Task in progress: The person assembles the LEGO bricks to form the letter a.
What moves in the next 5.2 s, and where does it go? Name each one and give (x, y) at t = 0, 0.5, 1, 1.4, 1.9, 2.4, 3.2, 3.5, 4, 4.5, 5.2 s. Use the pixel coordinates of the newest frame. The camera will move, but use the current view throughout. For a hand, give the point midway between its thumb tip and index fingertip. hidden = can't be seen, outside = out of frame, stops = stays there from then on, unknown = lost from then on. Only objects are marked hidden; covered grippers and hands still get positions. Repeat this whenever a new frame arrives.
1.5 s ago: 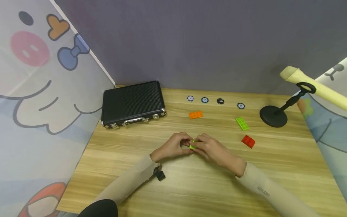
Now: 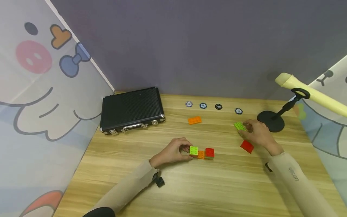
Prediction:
long lime green brick: (241, 127) (237, 128) (225, 130) (208, 142) (204, 151) stops
long orange brick: (195, 120) (195, 120) (195, 120) (195, 120) (195, 120) (195, 120) (195, 120) (195, 120) (195, 120) (194, 121) (198, 128)
right hand: (244, 129) (239, 130) (226, 133) (208, 146) (200, 156) (200, 155) (200, 155) (200, 156) (200, 149) (195, 124) (198, 132)

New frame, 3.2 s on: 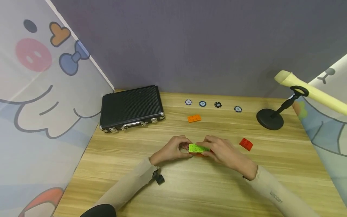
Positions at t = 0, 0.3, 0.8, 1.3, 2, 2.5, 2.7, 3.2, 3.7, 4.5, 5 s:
long orange brick: (194, 118) (194, 118) (194, 118) (194, 119) (197, 126) (203, 146) stops
right hand: (200, 153) (200, 153) (199, 147) (194, 122) (197, 130) (203, 150) (202, 151) stops

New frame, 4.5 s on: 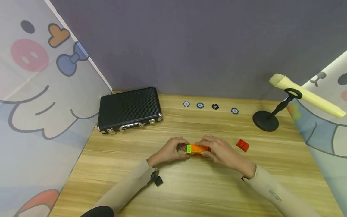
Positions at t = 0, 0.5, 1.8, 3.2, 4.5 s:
multicolored LEGO assembly: (198, 153) (198, 152) (196, 142) stops
small lime green square brick: (189, 148) (189, 147) (188, 137) hidden hidden
long orange brick: (199, 149) (199, 149) (195, 134) stops
red sloped brick: (242, 145) (242, 145) (241, 145) (208, 152) (208, 151)
left hand: (190, 155) (191, 153) (189, 138) (193, 146) (193, 145)
right hand: (198, 152) (198, 152) (239, 147) (209, 155) (203, 149)

